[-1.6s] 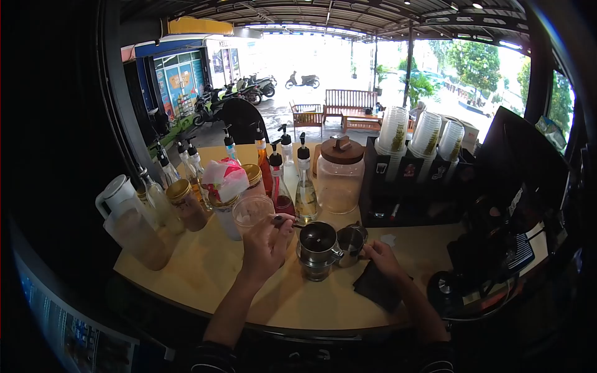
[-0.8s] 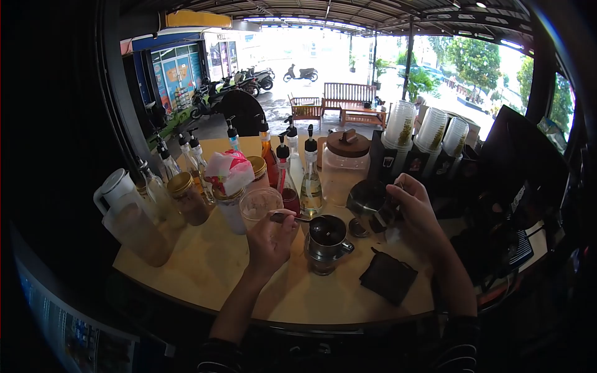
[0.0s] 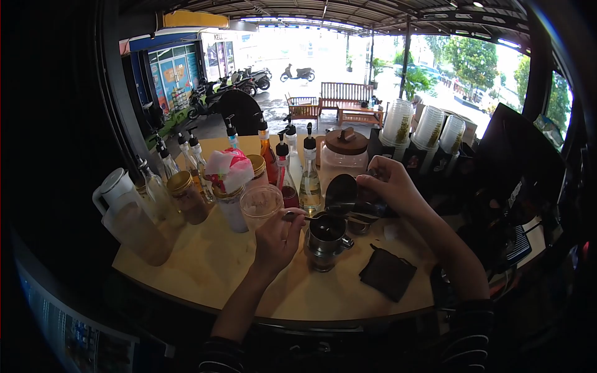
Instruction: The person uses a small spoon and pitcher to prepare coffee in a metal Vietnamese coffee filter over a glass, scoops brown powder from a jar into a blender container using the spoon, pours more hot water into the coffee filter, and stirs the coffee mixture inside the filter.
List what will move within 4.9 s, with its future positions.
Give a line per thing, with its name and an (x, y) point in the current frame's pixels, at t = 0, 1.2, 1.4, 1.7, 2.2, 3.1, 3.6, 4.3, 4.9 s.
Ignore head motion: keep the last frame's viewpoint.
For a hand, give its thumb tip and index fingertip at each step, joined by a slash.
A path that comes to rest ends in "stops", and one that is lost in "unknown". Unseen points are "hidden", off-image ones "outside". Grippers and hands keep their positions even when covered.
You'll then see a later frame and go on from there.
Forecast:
stainless steel pitcher: (354, 198) (362, 198) (360, 196) (356, 193) (367, 195) (358, 237) (351, 240) stops
small metal spoon: (304, 218) (301, 215) (296, 212) (290, 214) (295, 215) (307, 218) (328, 226) (345, 226) (339, 227)
left hand: (301, 217)/(300, 211) (294, 213)/(294, 209) (288, 211)/(287, 207) (282, 213)/(280, 208) (287, 214)/(286, 210) (303, 220)/(303, 213) (328, 230)/(333, 222) (339, 251)/(321, 219) (336, 251)/(318, 217)
right hand: (357, 179)/(370, 179) (363, 180)/(380, 181) (361, 179)/(378, 180) (357, 174)/(371, 176) (370, 173)/(383, 175) (376, 226)/(381, 232) (366, 230)/(372, 207) (350, 243)/(350, 233) (349, 247)/(345, 236)

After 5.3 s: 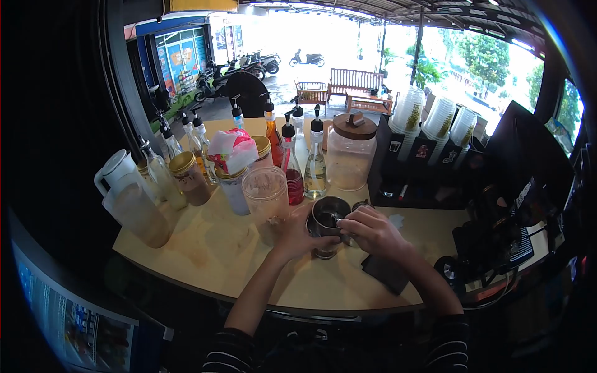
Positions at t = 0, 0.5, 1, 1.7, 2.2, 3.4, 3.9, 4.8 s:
small metal spoon: (340, 221) (339, 221) (341, 219) (345, 222) (349, 225) (348, 214) (349, 207) (352, 216)
metal Vietnamese coffee filter: (329, 217) (329, 217) (329, 208) (330, 205) (337, 205) stops
left hand: (339, 239)/(327, 204) (338, 239)/(322, 200) (339, 233)/(324, 188) (337, 230)/(326, 185) (348, 223)/(330, 187) (348, 229)/(321, 190) (344, 224)/(318, 188) (340, 223)/(327, 181)
right hand: (350, 234)/(343, 224) (346, 235)/(342, 225) (347, 229)/(345, 219) (355, 235)/(351, 230) (352, 234)/(351, 229) (356, 218)/(353, 213) (362, 210)/(360, 204) (361, 213)/(358, 209)

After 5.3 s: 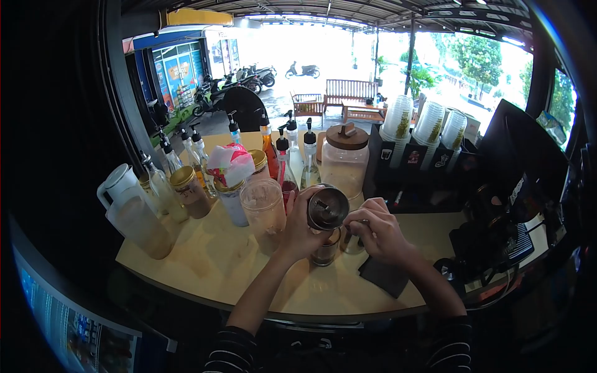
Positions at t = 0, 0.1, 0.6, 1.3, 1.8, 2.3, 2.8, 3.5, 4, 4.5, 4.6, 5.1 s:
stainless steel pitcher: (352, 235) (352, 235) (352, 235) (352, 235) (352, 235) (355, 232) (364, 228) (383, 202) (376, 199) (372, 192) (370, 192) (356, 187)
small metal spoon: (349, 222) (350, 220) (352, 222) (410, 222) (387, 251) (386, 260) stops
metal Vietnamese coffee filter: (327, 208) (329, 209) (331, 212) (323, 210) (326, 206) (327, 220) (322, 219) (329, 212) (330, 216) (329, 218) stops
left hand: (335, 228)/(319, 187) (336, 228)/(321, 188) (336, 233)/(325, 195) (338, 227)/(314, 192) (339, 223)/(316, 189) (341, 235)/(316, 201) (333, 235)/(309, 201) (337, 233)/(326, 190) (338, 238)/(326, 192) (338, 241)/(324, 198) (338, 241)/(323, 198) (337, 237)/(317, 198)
right hand: (351, 224)/(348, 221) (353, 223)/(350, 219) (362, 219)/(356, 216) (430, 229)/(422, 228) (391, 264)/(392, 255) (376, 234)/(375, 231) (382, 216)/(383, 222) (391, 187)/(401, 186) (378, 182)/(391, 182) (371, 175)/(382, 174) (369, 174)/(379, 172) (356, 169)/(366, 168)

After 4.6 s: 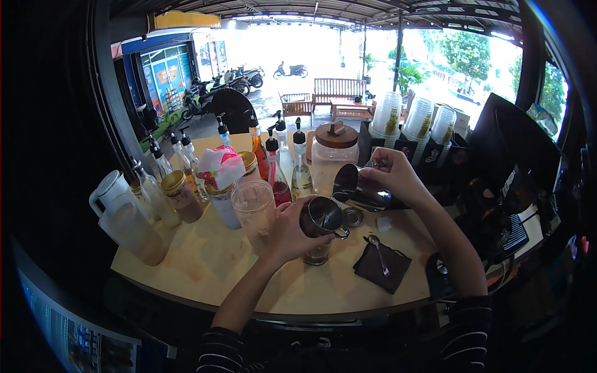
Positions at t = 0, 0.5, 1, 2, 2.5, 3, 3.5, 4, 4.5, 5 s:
stainless steel pitcher: (361, 189) (347, 185) (355, 184) (355, 232) (350, 235) (347, 235) (346, 235) (348, 235) (349, 240) (349, 240)
clear plastic jar of brown powder: (256, 214) (256, 214) (256, 214) (256, 214) (256, 214) (256, 214) (256, 214) (256, 219) (264, 213) (268, 229)
left hand: (331, 240)/(315, 197) (330, 236)/(309, 198) (325, 231)/(306, 197) (328, 226)/(304, 191) (330, 233)/(306, 200) (331, 235)/(305, 203) (331, 235)/(305, 204) (273, 236)/(233, 220) (275, 244)/(246, 218) (264, 248)/(236, 218)
right hand: (359, 171)/(370, 169) (346, 167)/(356, 166) (359, 166)/(371, 166) (367, 223)/(375, 226) (365, 229)/(367, 234) (365, 231)/(366, 237) (362, 235)/(363, 236) (366, 233)/(368, 232) (329, 227)/(327, 219) (254, 235)/(254, 235)

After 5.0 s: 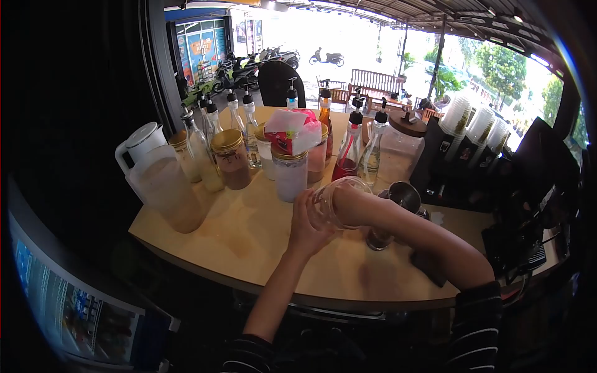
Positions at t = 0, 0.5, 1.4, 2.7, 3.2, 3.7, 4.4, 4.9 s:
clear plastic jar of brown powder: (336, 206) (339, 208) (334, 204) (331, 197) (324, 192) stops
white plastic scoop: hidden hidden hidden (358, 186) (427, 186) (440, 197) (429, 187) (431, 188)
right hand: (330, 209)/(329, 210) (329, 214)/(336, 211) (347, 209)/(337, 208) (385, 188)/(377, 184) (444, 196)/(441, 194) (452, 207)/(449, 198) (443, 199)/(440, 189) (445, 202)/(443, 190)

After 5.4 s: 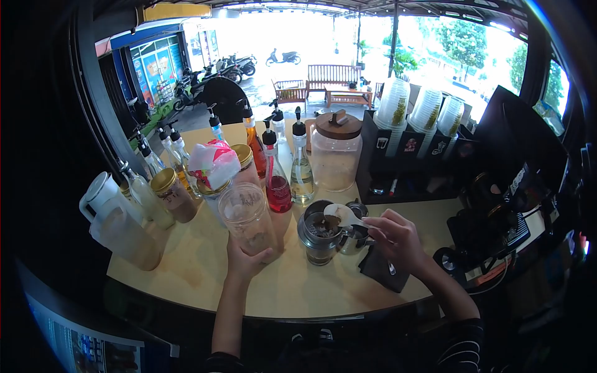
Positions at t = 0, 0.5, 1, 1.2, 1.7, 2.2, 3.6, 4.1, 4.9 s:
stainless steel pitcher: (353, 237) (353, 237) (353, 237) (353, 237) (353, 237) (353, 237) (374, 222) (367, 206) (362, 205)
white plastic scoop: (350, 218) (353, 216) (263, 190) (243, 211) hidden hidden hidden hidden hidden
left hand: (273, 251)/(249, 222) (273, 251)/(248, 222) (273, 251)/(235, 221) (270, 250)/(235, 222) (262, 243)/(228, 221) (329, 236)/(306, 202) (337, 245)/(315, 213) stops
right hand: (370, 232)/(364, 220) (371, 227)/(366, 215) (296, 197)/(287, 188) (268, 207)/(257, 204) (364, 201)/(360, 193) (374, 231)/(373, 228) (400, 212)/(400, 217) (385, 186)/(393, 187) (369, 187)/(380, 184)

